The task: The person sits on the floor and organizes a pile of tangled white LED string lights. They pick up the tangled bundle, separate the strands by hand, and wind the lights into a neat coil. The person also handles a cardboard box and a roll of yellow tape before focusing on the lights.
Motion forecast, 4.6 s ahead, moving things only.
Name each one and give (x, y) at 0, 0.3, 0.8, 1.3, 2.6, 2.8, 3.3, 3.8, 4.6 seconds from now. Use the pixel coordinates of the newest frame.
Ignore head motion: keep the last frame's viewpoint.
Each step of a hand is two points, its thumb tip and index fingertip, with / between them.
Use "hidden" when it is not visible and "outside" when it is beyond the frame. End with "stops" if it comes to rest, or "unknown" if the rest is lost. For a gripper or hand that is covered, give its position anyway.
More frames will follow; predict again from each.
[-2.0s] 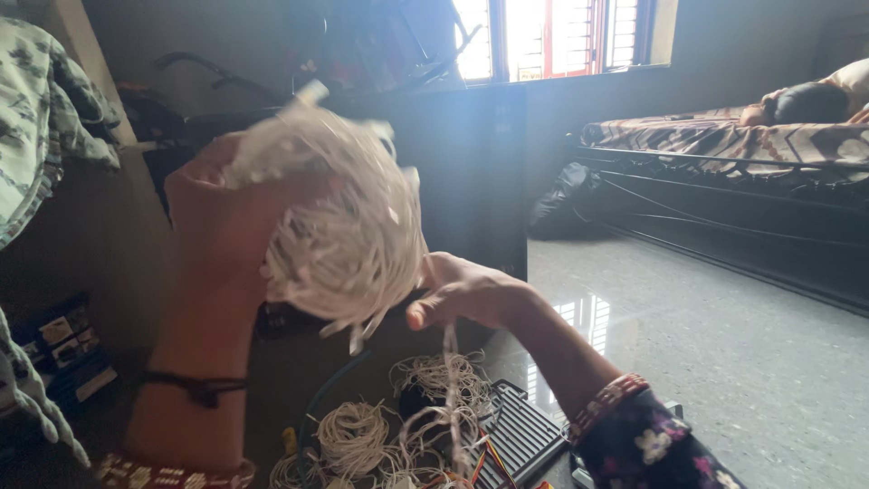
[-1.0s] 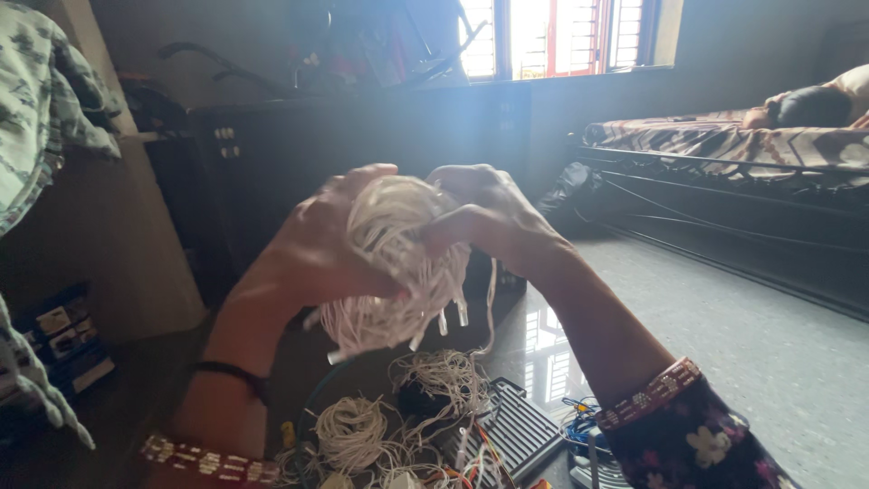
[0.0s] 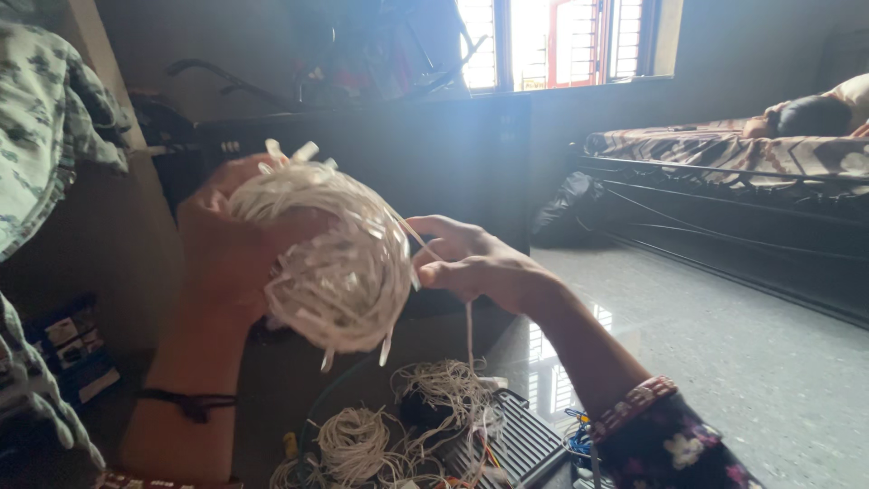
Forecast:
bundle of white LED string lights: (333, 251) (348, 214) (376, 193) (429, 307) (308, 224) (303, 231) (338, 289) (328, 271) (394, 200)
left hand: (323, 212)/(288, 163) (325, 176)/(272, 135) (314, 168)/(305, 142) (421, 318)/(432, 224) (282, 192)/(236, 147) (275, 195)/(245, 151) (351, 242)/(325, 191) (327, 221)/(288, 175) (369, 199)/(334, 181)
right hand: (418, 275)/(399, 227) (404, 298)/(393, 271) (418, 226)/(415, 218) (423, 285)/(418, 243) (528, 117)/(515, 165) (408, 213)/(429, 237) (407, 335)/(396, 308) (411, 270)/(400, 290) (420, 218)/(413, 214)

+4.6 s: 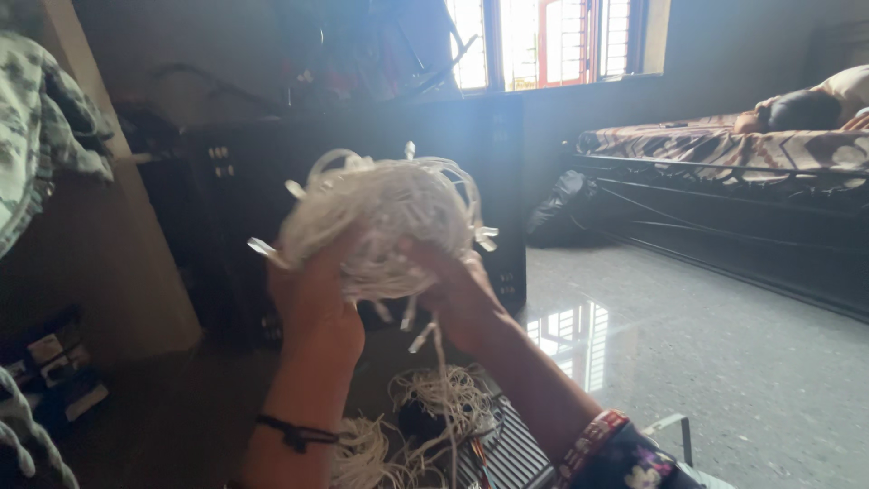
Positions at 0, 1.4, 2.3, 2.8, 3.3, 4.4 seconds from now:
bundle of white LED string lights: (383, 227) (371, 342) (344, 278) (350, 236) (405, 329) (288, 337)
left hand: (357, 227)/(322, 209) (381, 289)/(349, 250) (345, 208)/(270, 199) (318, 178)/(245, 164) (404, 325)/(369, 230) (309, 314)/(325, 254)
right hand: (410, 245)/(403, 239) (404, 285)/(397, 244) (448, 320)/(421, 329) (398, 275)/(381, 259) (427, 296)/(427, 279) (456, 303)/(438, 268)

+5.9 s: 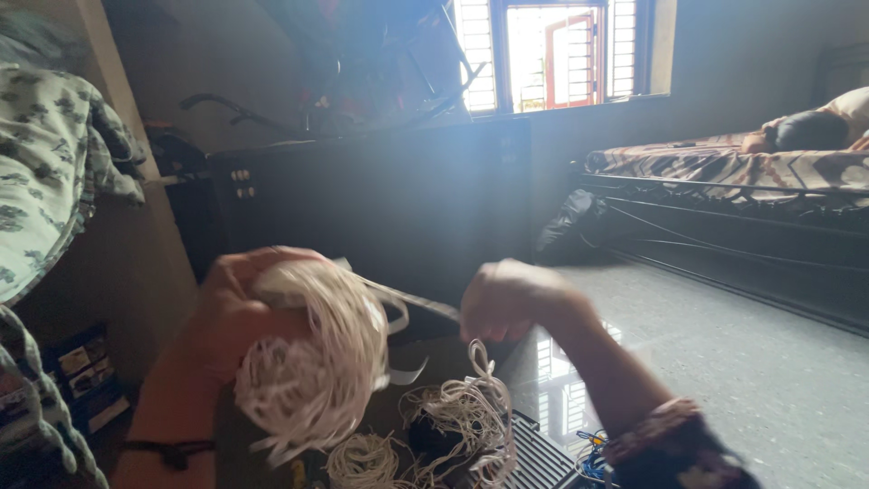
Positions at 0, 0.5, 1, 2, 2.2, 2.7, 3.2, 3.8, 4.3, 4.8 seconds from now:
bundle of white LED string lights: (315, 353) (314, 342) (309, 366) (376, 407) (364, 406) (373, 399) (293, 373) (326, 395) (323, 366) (352, 292)
left hand: (318, 325)/(331, 268) (323, 299)/(322, 252) (322, 341)/(346, 282) (380, 395)/(415, 328) (374, 391)/(392, 317) (384, 380)/(418, 327) (311, 357)/(345, 296) (336, 383)/(387, 320) (342, 341)/(352, 272) (328, 257)/(312, 211)
right hand: (461, 335)/(471, 342) (475, 322)/(471, 320) (454, 341)/(454, 345) (458, 272)/(453, 275) (444, 272)/(436, 274) (502, 244)/(488, 234) (484, 311)/(463, 311) (438, 408)/(410, 382) (415, 287)/(407, 290) (397, 358)/(379, 335)

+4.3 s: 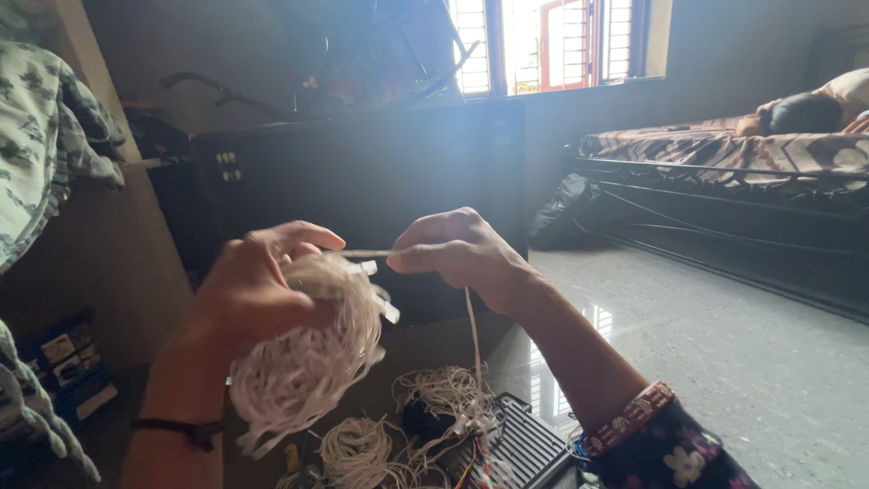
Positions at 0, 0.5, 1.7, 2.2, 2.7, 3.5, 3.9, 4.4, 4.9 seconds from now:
bundle of white LED string lights: (310, 340) (339, 265) (428, 392) (398, 372) (404, 339) (449, 333) (441, 384) (396, 367) (416, 320)
left hand: (329, 314)/(339, 245) (313, 228)/(295, 180) (432, 428)/(430, 314) (406, 373)/(386, 324) (409, 335)/(404, 306) (459, 337)/(387, 262) (457, 393)/(436, 308) (396, 349)/(392, 307) (406, 305)/(404, 278)
right hand: (404, 259)/(396, 263) (386, 331)/(368, 309) (433, 385)/(428, 348) (398, 348)/(402, 240) (471, 377)/(458, 359) (474, 342)/(479, 317) (449, 373)/(432, 315) (498, 370)/(462, 307) (465, 397)/(441, 350)

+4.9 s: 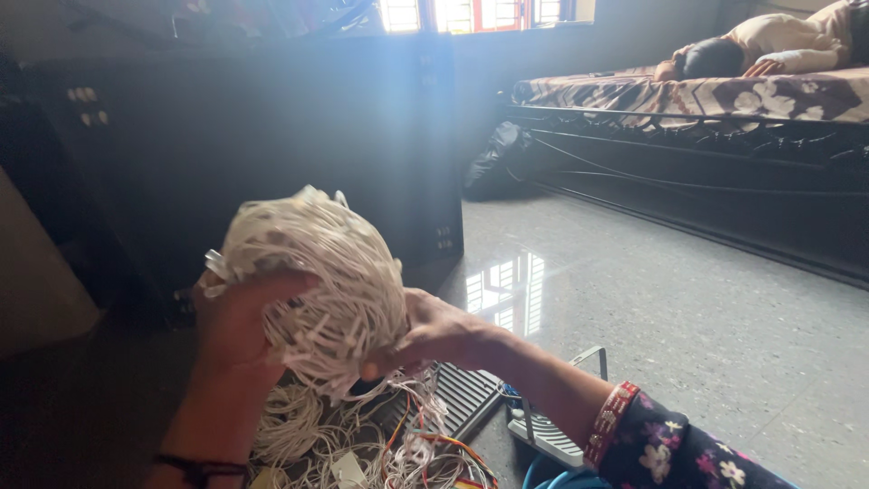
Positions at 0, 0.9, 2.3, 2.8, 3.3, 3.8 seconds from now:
bundle of white LED string lights: (319, 288) (357, 383) (274, 332) (232, 295) (255, 289) (236, 276)
left hand: (303, 272)/(303, 240) (379, 417)/(364, 299) (289, 319)/(248, 292) (239, 266)/(176, 246) (293, 273)/(210, 245) (239, 257)/(189, 235)
right hand: (378, 368)/(355, 319) (363, 372)/(381, 345) (375, 376)/(386, 354) (475, 420)/(448, 392) (347, 367)/(353, 365) (445, 403)/(453, 417)

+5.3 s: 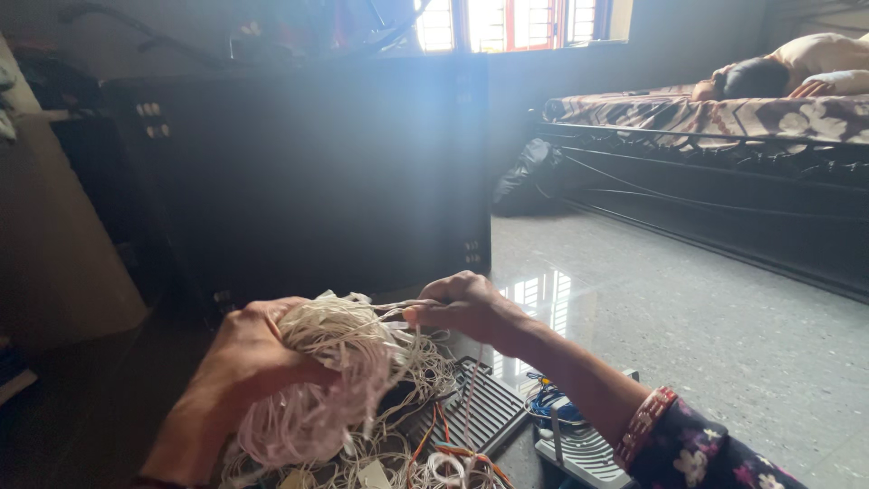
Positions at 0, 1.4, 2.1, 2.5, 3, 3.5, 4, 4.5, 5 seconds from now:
bundle of white LED string lights: (323, 374) (353, 295) (382, 387) (382, 380) (339, 362) (304, 315) (319, 327) (336, 271) (393, 291)
left hand: (334, 372)/(327, 331) (343, 283)/(344, 257) (386, 407)/(394, 313) (380, 366)/(376, 316) (326, 339)/(325, 289) (283, 294)/(266, 259) (306, 297)/(296, 254) (304, 262)/(283, 222) (385, 296)/(309, 215)
right hand: (411, 314)/(416, 318) (366, 377)/(360, 366) (406, 366)/(424, 353) (384, 353)/(388, 310) (421, 359)/(390, 308) (478, 431)/(454, 377) (412, 321)/(403, 312) (384, 332)/(374, 324) (427, 295)/(428, 270)

